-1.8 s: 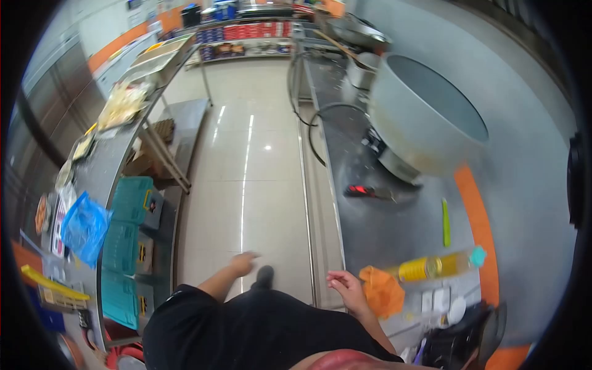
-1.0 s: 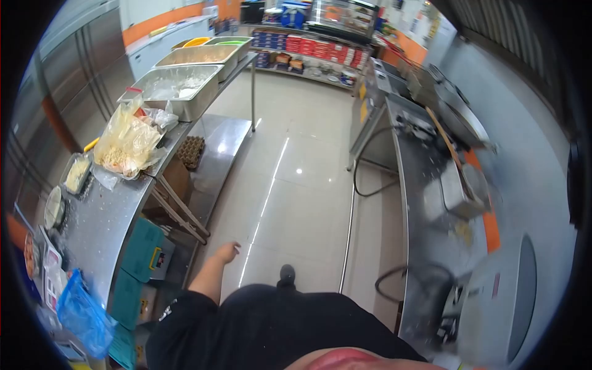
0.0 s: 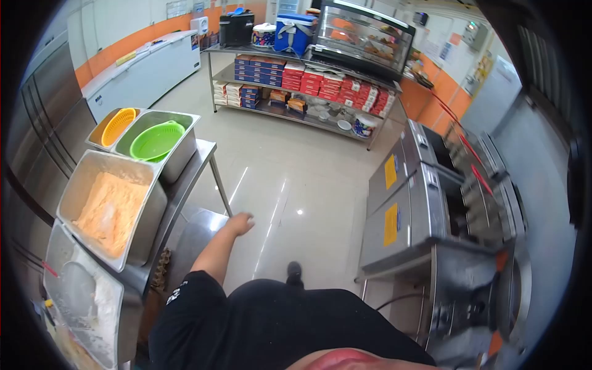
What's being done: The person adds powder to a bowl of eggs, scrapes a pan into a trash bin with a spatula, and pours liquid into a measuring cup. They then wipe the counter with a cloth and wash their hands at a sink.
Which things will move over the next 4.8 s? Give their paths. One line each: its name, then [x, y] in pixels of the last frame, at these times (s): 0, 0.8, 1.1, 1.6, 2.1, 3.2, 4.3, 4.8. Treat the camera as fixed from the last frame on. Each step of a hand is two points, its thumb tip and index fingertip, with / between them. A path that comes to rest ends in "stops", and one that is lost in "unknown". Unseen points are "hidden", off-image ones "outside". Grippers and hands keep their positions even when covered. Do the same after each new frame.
left hand: [252, 222]/[250, 215] [255, 120]/[252, 122] [214, 91]/[212, 93] [186, 131]/[184, 136] [162, 66]/[161, 69] [192, 42]/[192, 43] [265, 34]/[267, 35] [275, 40]/[274, 41]
right hand: [362, 320]/[363, 321] [309, 132]/[310, 133] [322, 135]/[324, 138] [215, 61]/[214, 62] [198, 51]/[198, 52] [212, 54]/[212, 56] [254, 44]/[254, 46] [293, 42]/[294, 43]

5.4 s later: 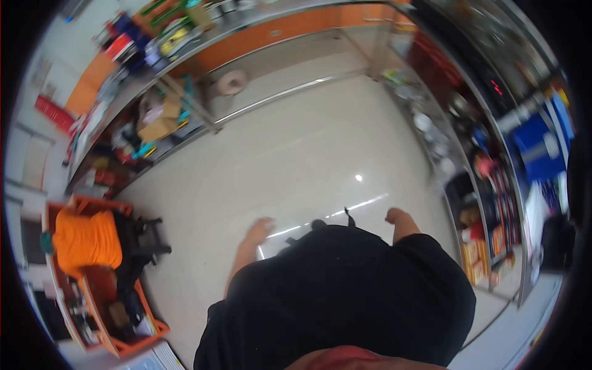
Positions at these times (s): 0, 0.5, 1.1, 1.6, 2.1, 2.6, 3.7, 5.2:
pale pink frying pan: [231, 82] [231, 82] [231, 82] [235, 83] [257, 73] [322, 113] outside hidden
gray slotted spatula: hidden [238, 86] [238, 86] [238, 86] [261, 77] [315, 123] outside hidden
left hand: [267, 222]/[265, 219] [186, 193]/[184, 196] [227, 88]/[226, 87] [234, 102]/[231, 105] [249, 96]/[248, 97] [264, 88]/[269, 86] [411, 314]/[417, 314] [521, 333]/[523, 331]
right hand: [386, 216]/[388, 213] [279, 136]/[283, 139] [264, 99]/[265, 100] [275, 95]/[279, 93] [261, 105]/[264, 105] [246, 112]/[255, 112] [378, 369]/outside unknown

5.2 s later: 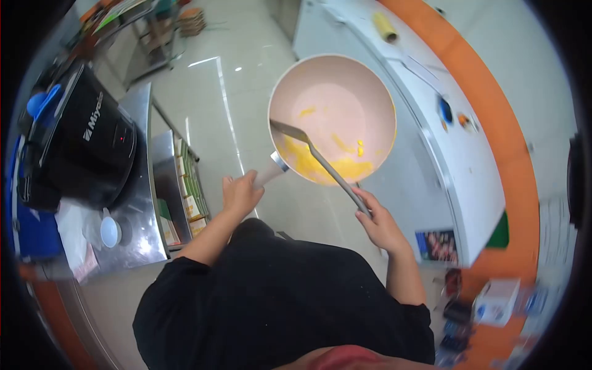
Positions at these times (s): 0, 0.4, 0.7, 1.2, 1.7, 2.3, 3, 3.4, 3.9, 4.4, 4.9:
pale pink frying pan: [332, 119] [259, 22] [264, 6] outside outside outside outside outside outside outside outside
gray slotted spatula: [319, 157] [294, 13] outside outside outside outside outside outside outside outside outside
left hand: [260, 192]/[257, 184] [226, 74]/[221, 69] [234, 39]/[231, 36] [229, 11]/[226, 11] outside outside outside outside outside outside outside
right hand: [359, 221]/[357, 198] [343, 38]/[331, 28] outside outside outside outside outside outside outside outside outside

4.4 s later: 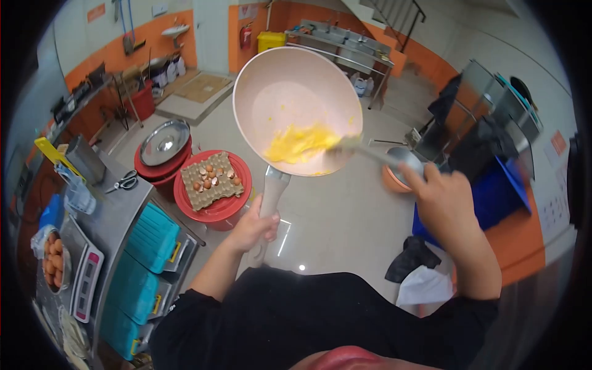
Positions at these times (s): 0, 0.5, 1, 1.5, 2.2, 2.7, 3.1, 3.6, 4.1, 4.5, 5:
pale pink frying pan: [297, 111] [302, 51] [291, 30] [268, 21] [266, 21] [265, 17] [265, 12] [264, 11] [272, 25] stops
gray slotted spatula: [372, 154] [337, 34] [312, 23] [283, 27] [273, 25] [277, 22] [290, 26] [282, 16] [273, 23] stops
left hand: [278, 214]/[276, 193] [287, 88]/[288, 84] [288, 50]/[287, 50] [268, 35]/[267, 36] [263, 28]/[263, 29] [260, 23]/[260, 23] [257, 14]/[257, 15] [259, 10]/[257, 12] [265, 25]/[265, 25] stops
right hand: [426, 184]/[410, 163] [363, 40]/[355, 34] [328, 23]/[325, 21] [295, 29]/[294, 27] [281, 30]/[280, 29] [280, 27]/[281, 26] [287, 29]/[289, 29] [284, 18]/[285, 18] [277, 24]/[276, 24] stops

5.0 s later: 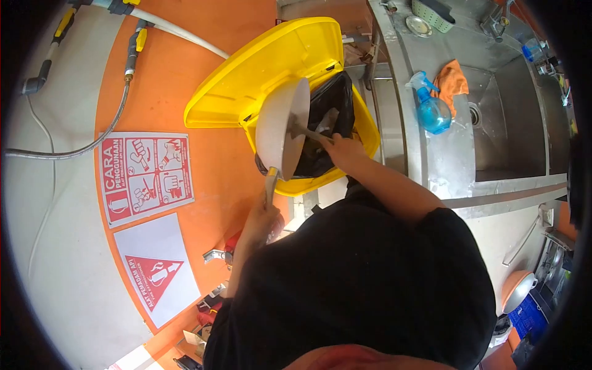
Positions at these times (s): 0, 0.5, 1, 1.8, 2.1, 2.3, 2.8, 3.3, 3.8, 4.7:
pale pink frying pan: [282, 128] [286, 126] [287, 127] [274, 135] [273, 133] [264, 131] [266, 134] [257, 137] [258, 139] [271, 133]
gray slotted spatula: [311, 134] [325, 131] [323, 150] [330, 127] [313, 143] [313, 142] [304, 119] [316, 147] [314, 113] [326, 151]
left hand: [275, 211]/[274, 190] [271, 212]/[270, 199] [268, 216]/[267, 201] [269, 219]/[266, 203] [272, 220]/[268, 206] [268, 218]/[263, 204] [268, 224]/[261, 200] [265, 224]/[261, 198] [266, 230]/[263, 205] [269, 247]/[261, 213]
right hand: [334, 146]/[326, 135] [352, 142]/[338, 127] [351, 156]/[336, 148] [354, 147]/[345, 133] [342, 156]/[330, 143] [350, 162]/[337, 148] [350, 140]/[333, 126] [358, 164]/[338, 149] [327, 138]/[328, 128] [345, 161]/[337, 169]

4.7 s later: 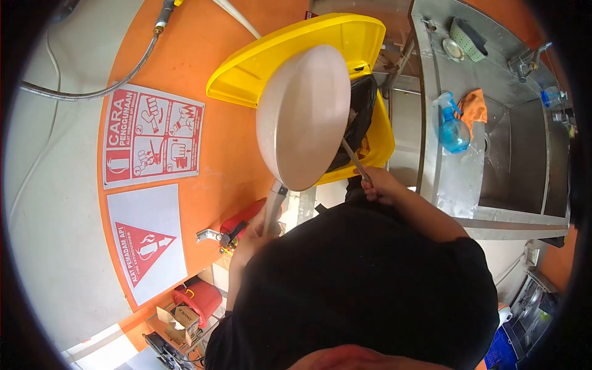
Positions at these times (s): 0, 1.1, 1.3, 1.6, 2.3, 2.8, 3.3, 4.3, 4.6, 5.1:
pale pink frying pan: [302, 117] [292, 119] [288, 122] [288, 125] [291, 125] [294, 113] [283, 119] [266, 153] [233, 253] [215, 369]
gray slotted spatula: [348, 148] [322, 148] [330, 128] [329, 137] [365, 112] [358, 144] [371, 125] [340, 137] [291, 244] [319, 287]
left hand: [280, 234]/[275, 198] [283, 221]/[281, 207] [280, 220]/[279, 208] [279, 224]/[278, 210] [279, 217]/[280, 206] [277, 211]/[280, 185] [274, 208]/[274, 180] [261, 254]/[258, 222] [262, 328]/[248, 301] outside
right hand: [365, 161]/[354, 168] [355, 166]/[341, 176] [359, 166]/[354, 168] [359, 166]/[363, 154] [394, 140]/[392, 130] [371, 178]/[372, 168] [389, 173]/[392, 160] [374, 174]/[368, 156] [350, 244]/[326, 238] [355, 296]/[339, 286]

